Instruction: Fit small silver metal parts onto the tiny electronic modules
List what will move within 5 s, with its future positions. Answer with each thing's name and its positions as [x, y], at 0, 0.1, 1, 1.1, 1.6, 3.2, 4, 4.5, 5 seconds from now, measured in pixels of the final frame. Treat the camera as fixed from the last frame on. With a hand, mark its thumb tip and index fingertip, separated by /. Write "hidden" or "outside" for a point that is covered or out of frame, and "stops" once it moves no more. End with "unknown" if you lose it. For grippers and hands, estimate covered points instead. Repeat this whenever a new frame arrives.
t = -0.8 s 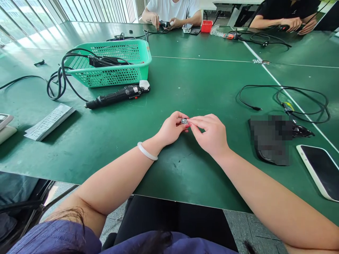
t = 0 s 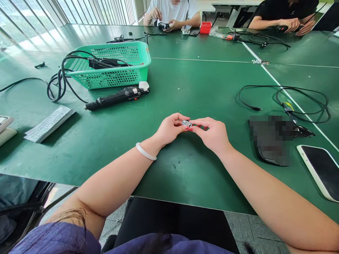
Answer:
tiny electronic module: [186, 123] [187, 124] [186, 122] [186, 122] [186, 123] [113, 129] [127, 127] [151, 121] [177, 115]
small silver metal bracket: hidden hidden hidden hidden hidden [123, 135] [179, 137] stops
left hand: [192, 127]/[188, 121] [192, 128]/[189, 121] [187, 127]/[186, 121] [187, 127]/[186, 120] [186, 127]/[186, 121] [116, 131]/[116, 126] [106, 125]/[108, 122] [178, 120]/[179, 121] [181, 115]/[181, 113]
right hand: [189, 126]/[188, 123] [188, 126]/[188, 123] [190, 125]/[186, 120] [190, 125]/[186, 120] [191, 125]/[186, 121] [191, 124]/[186, 126] [191, 124]/[187, 126] [193, 124]/[188, 125] [182, 132]/[179, 129]

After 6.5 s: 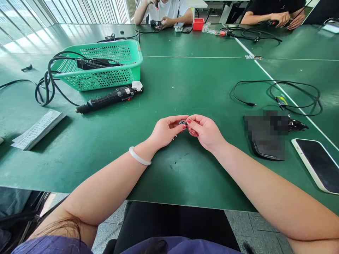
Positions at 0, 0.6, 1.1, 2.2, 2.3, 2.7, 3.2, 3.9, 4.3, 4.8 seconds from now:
tiny electronic module: [183, 123] [181, 123] [182, 124] [182, 122] [182, 122] [182, 123] [182, 122] [183, 122] [179, 119] [171, 117]
left hand: [186, 126]/[189, 117] [185, 126]/[185, 116] [184, 121]/[186, 117] [185, 126]/[188, 116] [186, 126]/[187, 116] [188, 130]/[188, 115] [186, 128]/[188, 115] [186, 127]/[189, 116] [181, 124]/[183, 114] [177, 119]/[177, 115]
right hand: [186, 119]/[188, 124] [186, 123]/[184, 124] [187, 122]/[185, 126] [188, 124]/[184, 124] [187, 123]/[185, 124] [189, 122]/[185, 122] [188, 122]/[185, 123] [188, 122]/[187, 124] [183, 124]/[185, 123] [184, 126]/[182, 128]

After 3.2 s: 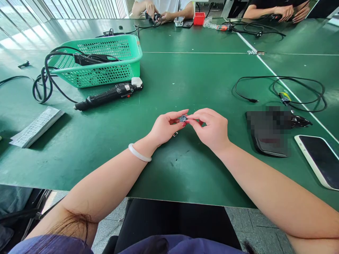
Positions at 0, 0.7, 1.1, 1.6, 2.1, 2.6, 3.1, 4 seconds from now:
tiny electronic module: [183, 119] [184, 118] [179, 115] [172, 113] [182, 123] [171, 110] [168, 110] [171, 111]
left hand: [187, 125]/[189, 111] [187, 124]/[190, 112] [182, 120]/[184, 111] [178, 115]/[178, 112] [185, 121]/[188, 118] [170, 111]/[170, 108] [168, 110]/[166, 107] [171, 111]/[170, 108]
right hand: [189, 119]/[186, 120] [189, 119]/[188, 121] [184, 121]/[185, 120] [184, 122]/[182, 125] [185, 120]/[185, 122] [184, 120]/[179, 121] [175, 130]/[169, 132] [182, 131]/[179, 136]

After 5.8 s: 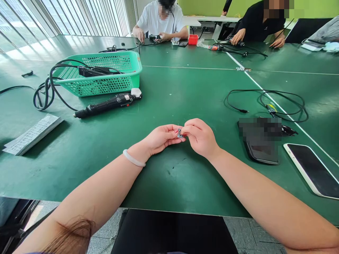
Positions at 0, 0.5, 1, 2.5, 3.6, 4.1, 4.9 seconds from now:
tiny electronic module: [180, 133] [180, 134] [180, 134] [177, 127] [175, 126] [180, 132] [180, 131]
small silver metal bracket: hidden hidden hidden [179, 141] [182, 142] [182, 132] [182, 132]
left hand: [179, 133]/[184, 132] [179, 133]/[184, 131] [179, 133]/[184, 131] [182, 129]/[175, 127] [178, 128]/[172, 125] [184, 137]/[179, 130] [185, 136]/[178, 131]
right hand: [187, 129]/[181, 135] [187, 129]/[181, 135] [187, 130]/[180, 135] [185, 127]/[178, 128] [186, 138]/[186, 143] [187, 130]/[186, 134] [186, 131]/[185, 134]

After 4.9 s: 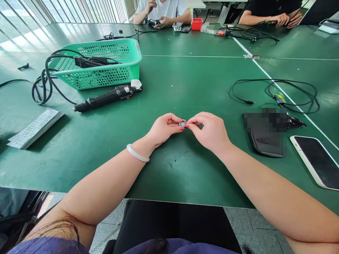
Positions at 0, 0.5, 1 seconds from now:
right hand: [188, 123]/[187, 126] [190, 122]/[187, 125] [187, 124]/[183, 121]

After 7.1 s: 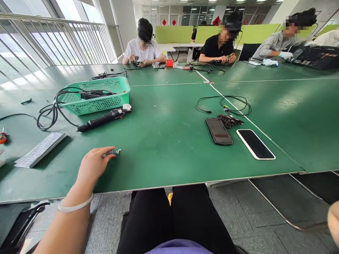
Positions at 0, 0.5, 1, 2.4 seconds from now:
tiny electronic module: [112, 152] [114, 153] [154, 137] [160, 128]
left hand: [112, 152]/[114, 148] [114, 155]/[117, 151] [156, 139]/[158, 138] [164, 130]/[161, 127]

